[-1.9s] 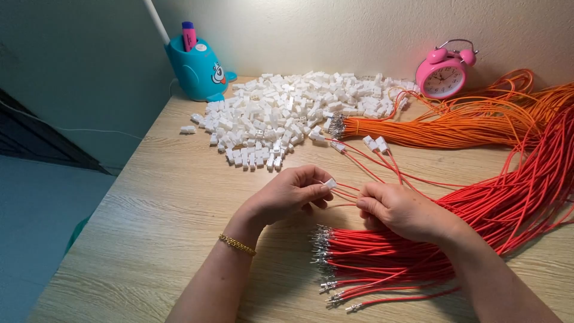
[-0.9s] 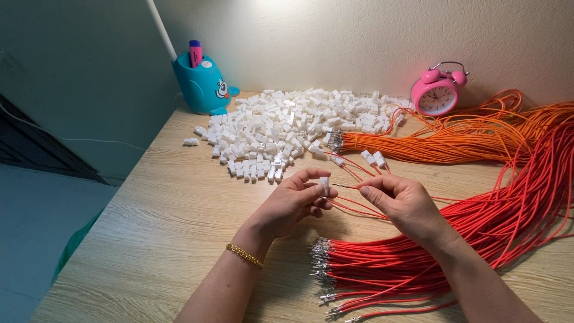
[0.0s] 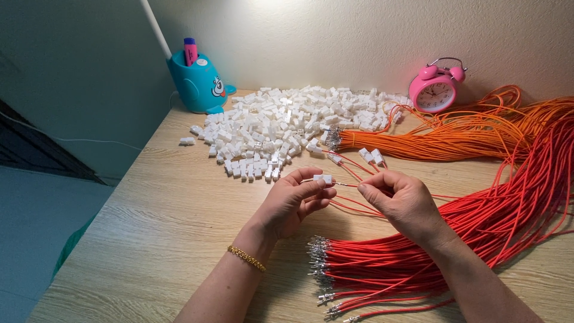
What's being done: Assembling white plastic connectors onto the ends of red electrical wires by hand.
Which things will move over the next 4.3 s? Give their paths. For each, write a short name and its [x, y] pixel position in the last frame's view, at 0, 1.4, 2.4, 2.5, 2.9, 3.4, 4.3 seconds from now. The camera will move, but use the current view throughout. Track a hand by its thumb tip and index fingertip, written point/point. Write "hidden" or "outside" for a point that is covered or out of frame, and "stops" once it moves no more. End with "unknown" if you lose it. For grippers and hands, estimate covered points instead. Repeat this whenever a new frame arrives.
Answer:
red wire with metal terminal: [354, 186] [352, 188] [355, 190] [343, 194] hidden hidden hidden
white plastic connector: hidden hidden hidden [273, 171] [276, 161] [278, 160] [318, 182]
left hand: [323, 181]/[321, 172] [333, 188]/[333, 177] [275, 176]/[276, 162] [275, 179]/[276, 167] [282, 180]/[282, 170] [277, 179]/[284, 173] [319, 182]/[320, 170]
right hand: [363, 190]/[360, 187] [354, 190]/[354, 186] [359, 191]/[359, 175] [349, 202]/[348, 195] [361, 197]/[359, 194] [360, 210]/[356, 209] [361, 210]/[355, 216]

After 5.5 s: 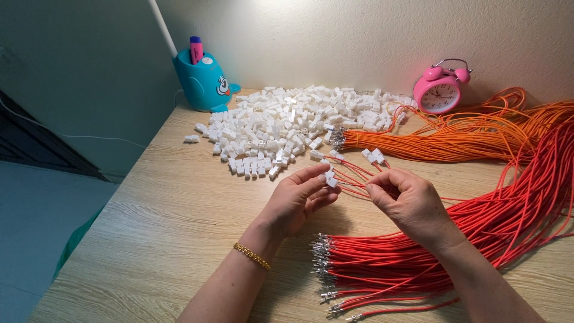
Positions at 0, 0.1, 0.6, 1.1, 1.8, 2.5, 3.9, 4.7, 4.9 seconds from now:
white plastic connector: [330, 179] [327, 175] [326, 176] [329, 178] [335, 180] [339, 184] [349, 166] hidden hidden
red wire with metal terminal: hidden hidden hidden hidden hidden hidden [353, 238] [366, 181] [369, 182]
left hand: [326, 178]/[329, 165] [329, 178]/[327, 164] [318, 167]/[334, 169] [319, 169]/[335, 171] [327, 171]/[338, 174] [331, 173]/[340, 178] [282, 173]/[279, 171] [330, 190]/[327, 173] [330, 190]/[326, 173]
right hand: [370, 189]/[368, 187] [370, 188]/[367, 186] [367, 185]/[368, 184] [364, 187]/[365, 186] [365, 189]/[364, 188] [359, 189]/[360, 190] [358, 236]/[366, 239] [375, 182]/[372, 181] [377, 183]/[376, 181]

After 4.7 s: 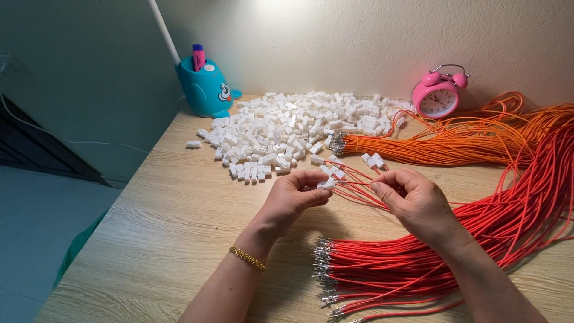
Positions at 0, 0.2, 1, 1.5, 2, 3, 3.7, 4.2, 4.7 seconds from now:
white plastic connector: [326, 184] [326, 184] [326, 183] [331, 190] [331, 190] [339, 190] stops
red wire with metal terminal: [366, 185] [369, 186] [367, 187] [366, 192] [358, 194] [362, 191] stops
left hand: [330, 193]/[328, 176] [330, 194]/[327, 177] [332, 193]/[328, 178] [337, 198]/[334, 182] [338, 198]/[335, 182] [339, 193]/[341, 180] [339, 192]/[339, 181] [341, 194]/[341, 184] [336, 190]/[336, 179]
right hand: [375, 185]/[372, 185] [377, 186]/[376, 185] [378, 182]/[374, 189] [375, 191]/[376, 199] [366, 198]/[365, 204] [366, 194]/[365, 197] [365, 194]/[362, 195] [365, 195]/[364, 196] [369, 194]/[369, 193]

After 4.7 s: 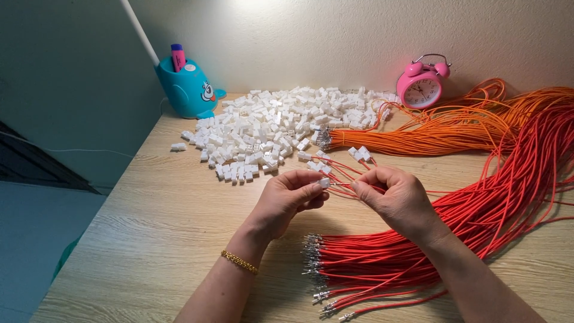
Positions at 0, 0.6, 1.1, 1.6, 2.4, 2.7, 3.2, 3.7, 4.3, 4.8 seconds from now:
white plastic connector: [324, 183] [328, 187] [329, 189] [334, 191] [322, 171] hidden hidden hidden hidden hidden
white plastic connector: hidden hidden hidden hidden hidden hidden [300, 173] [308, 181] [311, 179] [299, 187]
red wire with metal terminal: hidden hidden hidden hidden hidden [340, 238] [341, 192] [347, 186] stops
left hand: [322, 186]/[322, 174] [327, 191]/[327, 180] [327, 192]/[327, 181] [331, 194]/[332, 183] [276, 173]/[277, 157] [269, 170]/[274, 169] [295, 174]/[301, 161] [301, 181]/[304, 174] [309, 182]/[306, 174] [295, 185]/[305, 172]
right hand: [355, 188]/[355, 187] [349, 189]/[346, 191] [347, 197]/[344, 196] [347, 193]/[344, 194] [344, 214]/[337, 213] [348, 234]/[355, 238] [353, 194]/[345, 195] [352, 185]/[347, 186] stops

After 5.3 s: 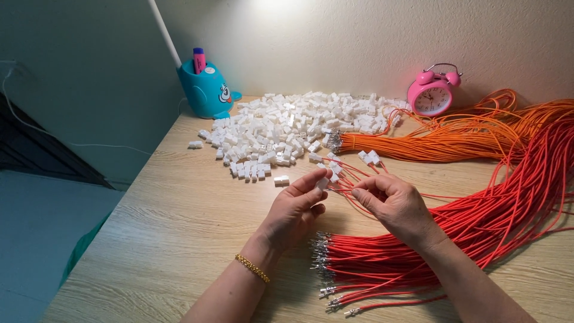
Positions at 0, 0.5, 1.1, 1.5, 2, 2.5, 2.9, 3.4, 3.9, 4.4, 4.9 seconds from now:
white plastic connector: [322, 184] [318, 187] [323, 184] [330, 189] [330, 190] [334, 193] [335, 187] [327, 180] hidden hidden hidden
white plastic connector: [282, 180] [282, 180] [282, 180] [282, 180] [282, 180] [282, 180] [282, 180] [293, 181] [305, 182] [317, 183] [313, 186]
red wire with metal terminal: hidden hidden hidden hidden hidden hidden hidden hidden [352, 239] [358, 189] [354, 191]
left hand: [322, 190]/[325, 169] [326, 193]/[317, 178] [315, 183]/[317, 177] [324, 189]/[326, 180] [325, 190]/[326, 181] [329, 192]/[331, 182] [327, 191]/[326, 178] [290, 182]/[290, 179] [305, 182]/[308, 173] [318, 191]/[317, 174] [305, 177]/[313, 172]
right hand: [355, 192]/[355, 190] [355, 194]/[353, 192] [355, 191]/[355, 186] [353, 192]/[351, 189] [351, 195]/[350, 192] [348, 202]/[347, 198] [353, 191]/[349, 184] [354, 223]/[351, 224] [357, 238]/[364, 244] [364, 190]/[360, 192] [363, 195]/[358, 194]

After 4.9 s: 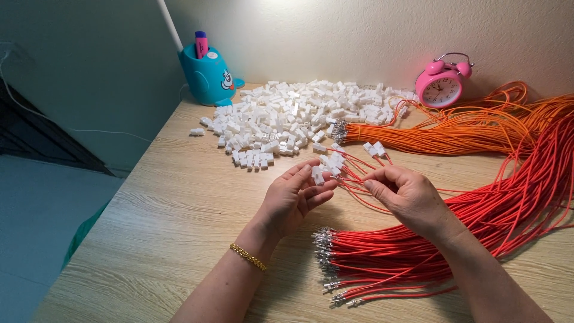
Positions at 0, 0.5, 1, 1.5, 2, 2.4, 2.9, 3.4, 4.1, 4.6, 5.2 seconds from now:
white plastic connector: [317, 176] [317, 176] [325, 177] [333, 181] [336, 184] [322, 174] [322, 174] [322, 174] hidden hidden hidden
red wire with metal terminal: [360, 182] [359, 183] [359, 182] [357, 185] [352, 187] [346, 189] hidden hidden hidden hidden hidden
white plastic connector: hidden hidden hidden hidden hidden hidden hidden [286, 164] [326, 180] [321, 178] [327, 181]
red wire with metal terminal: hidden hidden hidden hidden hidden hidden [358, 233] [359, 225] [360, 192] stops
left hand: [310, 167]/[318, 162] [313, 170]/[318, 164] [317, 175]/[322, 164] [326, 181]/[332, 168] [331, 185]/[337, 171] [286, 170]/[286, 151] [284, 175]/[273, 167] [291, 167]/[294, 159] [326, 187]/[328, 169] [324, 183]/[328, 163] [320, 176]/[319, 171]
right hand: [369, 185]/[364, 185] [366, 186]/[364, 184] [367, 185]/[365, 182] [366, 186]/[363, 185] [360, 186]/[358, 186] [386, 169]/[381, 156] [362, 231]/[367, 234] [364, 226]/[370, 233] [372, 193]/[365, 200] [372, 190]/[368, 190] [368, 192]/[367, 188]

